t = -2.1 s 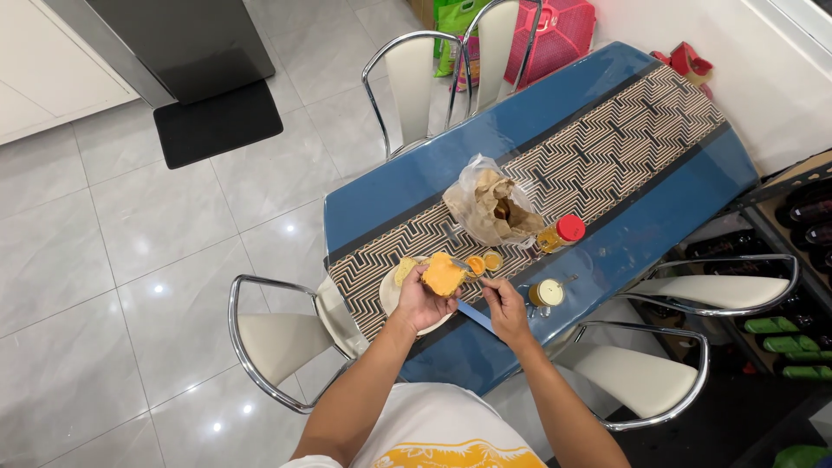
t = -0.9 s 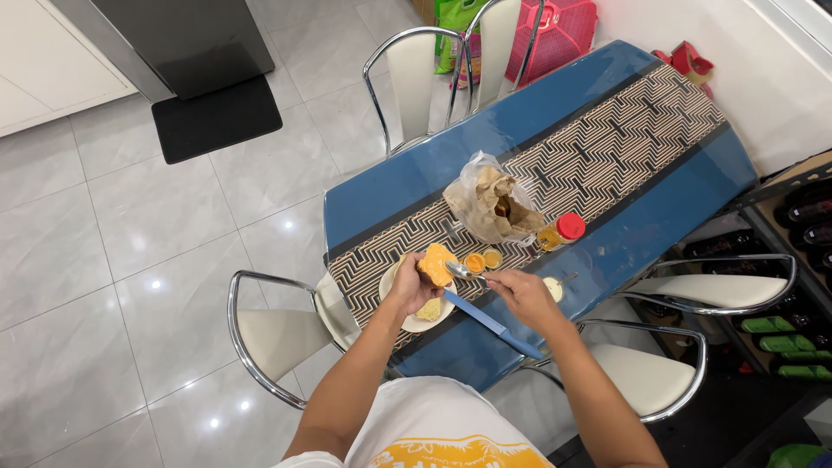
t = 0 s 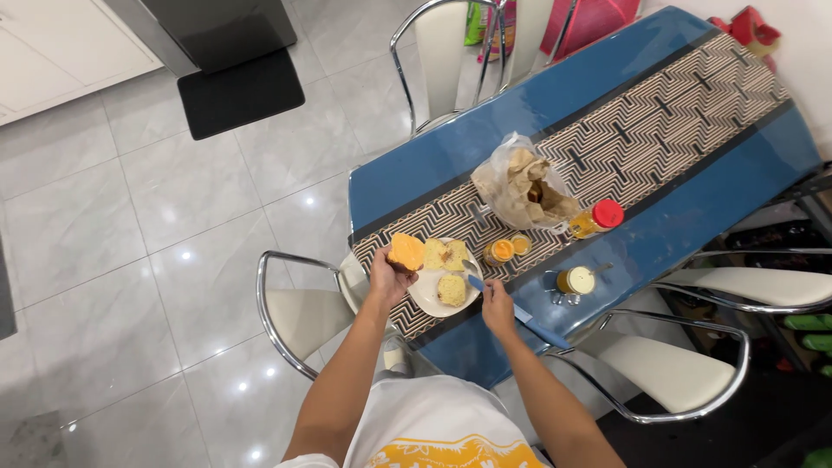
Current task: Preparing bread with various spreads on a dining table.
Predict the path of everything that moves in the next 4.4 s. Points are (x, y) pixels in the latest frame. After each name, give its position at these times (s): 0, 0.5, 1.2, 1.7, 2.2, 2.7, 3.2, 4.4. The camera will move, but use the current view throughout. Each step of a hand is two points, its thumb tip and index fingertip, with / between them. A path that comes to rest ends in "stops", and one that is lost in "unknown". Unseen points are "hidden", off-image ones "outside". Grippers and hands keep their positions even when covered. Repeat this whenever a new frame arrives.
metal spoon: (477, 274) (476, 266) (459, 266) (459, 266) (459, 266) (459, 266) hidden (461, 265)
bun bottom half with orange spread: (406, 252) (402, 266) (406, 282) (415, 288) (417, 284) (412, 286) (413, 290) hidden
brown bun top half: (451, 290) (451, 290) (432, 288) (400, 280) (395, 284) (395, 283) (396, 287) (419, 285)
left hand: (389, 247)/(410, 245) (386, 257)/(409, 260) (392, 270)/(409, 280) (406, 269)/(426, 287) (410, 267)/(428, 278) (408, 267)/(430, 278) (414, 269)/(432, 279) (420, 286)/(405, 274)
right hand: (486, 286)/(487, 282) (491, 274)/(494, 267) (452, 296)/(448, 276) (441, 289)/(446, 277) (435, 293)/(442, 279) (427, 298)/(429, 282) (422, 295)/(422, 276) (482, 283)/(485, 273)

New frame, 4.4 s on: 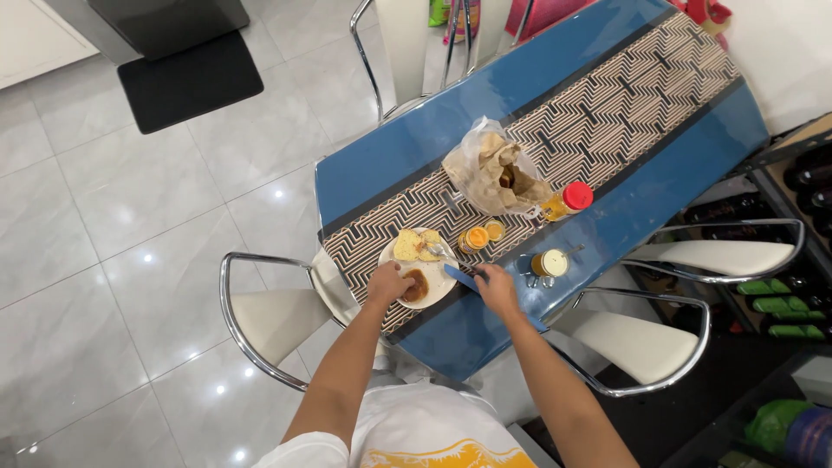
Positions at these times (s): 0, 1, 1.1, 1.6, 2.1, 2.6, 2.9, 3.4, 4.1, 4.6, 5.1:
metal spoon: (454, 259) (508, 238) (514, 232) (519, 231) (509, 232) (506, 235) (505, 235) (512, 234) (504, 238) (503, 238) (512, 237)
left hand: (413, 283)/(397, 271) (421, 252)/(405, 247) (420, 254)/(402, 245) (473, 257)/(458, 233) (489, 249)/(471, 239) stops
right hand: (476, 276)/(478, 265) (525, 248)/(523, 241) (527, 244)/(526, 237) (530, 235)/(533, 227) (526, 237)/(520, 232) (521, 241)/(518, 237) (517, 237)/(513, 234) (530, 230)/(525, 230) (516, 247)/(512, 239) (513, 241)/(510, 239) (537, 237)/(531, 239)

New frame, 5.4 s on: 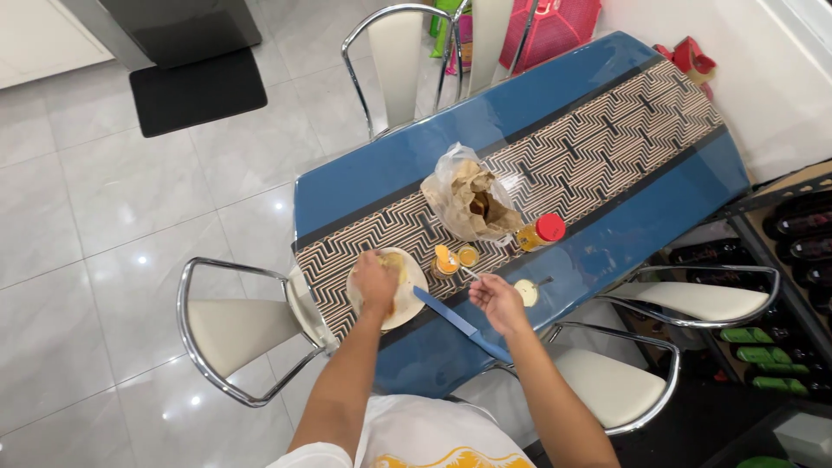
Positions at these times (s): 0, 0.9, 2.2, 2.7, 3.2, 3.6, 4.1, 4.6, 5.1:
metal spoon: (462, 266) (387, 287) (388, 283) (391, 285) (388, 288) (389, 291) (386, 293) (395, 290) (407, 273)
pale bun top half: (395, 265) (384, 269) hidden hidden hidden (389, 281) (377, 290) (372, 299) (372, 299)
left hand: (399, 266)/(380, 253) (368, 275)/(375, 269) (385, 275)/(371, 261) (389, 273)/(375, 259) (381, 281)/(371, 255) (377, 287)/(373, 264) (369, 283)/(368, 256) (357, 273)/(374, 253) (351, 258)/(384, 254)
right hand: (488, 278)/(481, 275) (396, 305)/(394, 295) (389, 306)/(392, 299) (390, 310)/(395, 300) (394, 312)/(397, 302) (399, 313)/(397, 304) (402, 310)/(398, 300) (408, 304)/(405, 291) (419, 288)/(423, 285)

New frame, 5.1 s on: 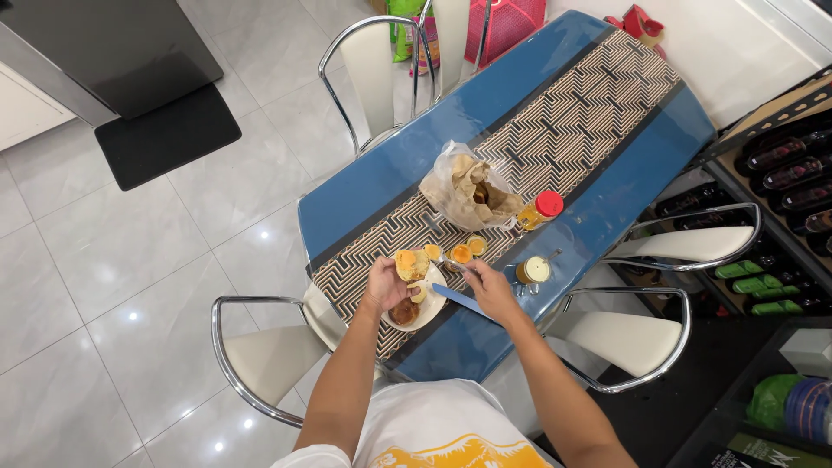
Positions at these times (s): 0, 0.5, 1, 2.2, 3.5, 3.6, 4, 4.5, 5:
metal spoon: (450, 261) (438, 267) (440, 275) (449, 266) (453, 263) (453, 264) (455, 271) (484, 258) (472, 260)
pale bun bottom half: (411, 264) (415, 267) (421, 272) (423, 274) (425, 266) (426, 267) (421, 269) (416, 268) (435, 268)
left hand: (393, 257)/(421, 248) (398, 258)/(424, 258) (401, 251)/(432, 267) (409, 257)/(435, 273) (411, 254)/(433, 266) (413, 256)/(435, 266) (409, 257)/(429, 268) (403, 257)/(424, 268) (422, 260)/(444, 268)
right hand: (465, 273)/(466, 270) (458, 274)/(457, 269) (452, 279)/(452, 278) (464, 266)/(460, 260) (471, 269)/(467, 265) (471, 269)/(467, 264) (470, 276)/(467, 266) (499, 264)/(499, 257) (486, 277)/(479, 269)

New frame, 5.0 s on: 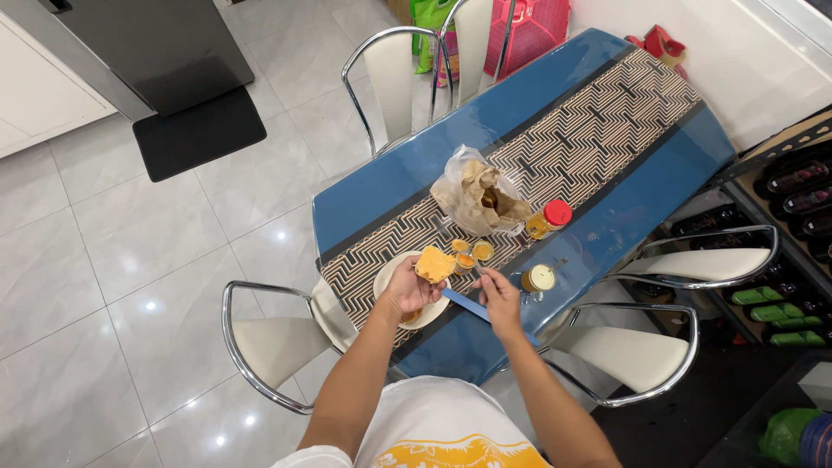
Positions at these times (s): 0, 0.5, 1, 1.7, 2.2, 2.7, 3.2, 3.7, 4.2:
metal spoon: (472, 260) (466, 267) (461, 265) (466, 264) (506, 256) (485, 251) (477, 245) (472, 245) (485, 233)
pale bun bottom half: (434, 265) (440, 266) (436, 265) (428, 259) (417, 259) (419, 254) (444, 248) (445, 248) (426, 244)
left hand: (423, 256)/(443, 266) (429, 260)/(452, 263) (425, 260)/(446, 264) (414, 252)/(434, 255) (403, 253)/(422, 256) (405, 250)/(424, 248) (431, 241)/(449, 243) (432, 243)/(452, 245) (412, 241)/(433, 239)
right hand: (484, 277)/(478, 269) (477, 282)/(477, 270) (477, 283)/(475, 270) (482, 280)/(480, 267) (525, 260)/(526, 256) (490, 251)/(496, 248) (480, 244)/(483, 240) (473, 243)/(473, 240) (508, 242)/(505, 239)

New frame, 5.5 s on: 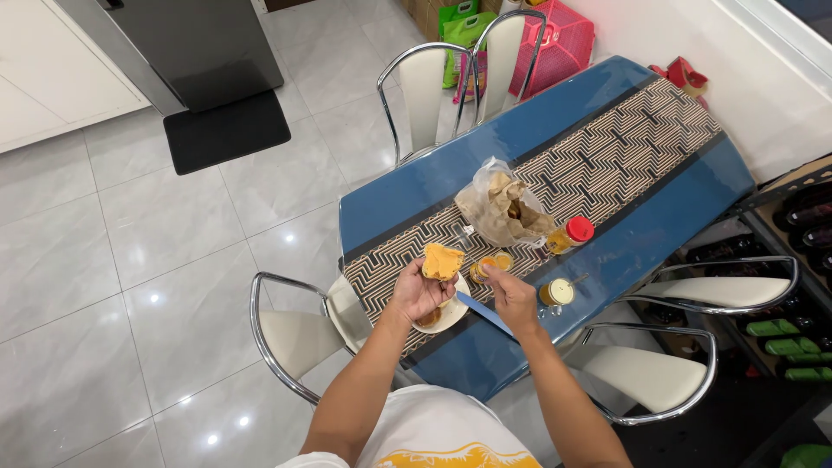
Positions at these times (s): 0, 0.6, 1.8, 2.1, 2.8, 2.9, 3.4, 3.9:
metal spoon: (468, 265) (508, 254) (476, 271) (475, 274) (475, 267) (475, 268) (469, 269) (481, 265)
left hand: (428, 257)/(450, 258) (427, 254)/(451, 255) (434, 258)/(452, 258) (429, 254)/(445, 250) (444, 258)/(455, 250) (444, 257)/(454, 249) (441, 253)/(446, 242) (435, 250)/(440, 240)
right hand: (491, 277)/(487, 264) (513, 268)/(511, 259) (500, 283)/(493, 271) (495, 284)/(491, 274) (489, 275)/(484, 264) (488, 276)/(484, 265) (489, 282)/(483, 268) (495, 276)/(493, 265)

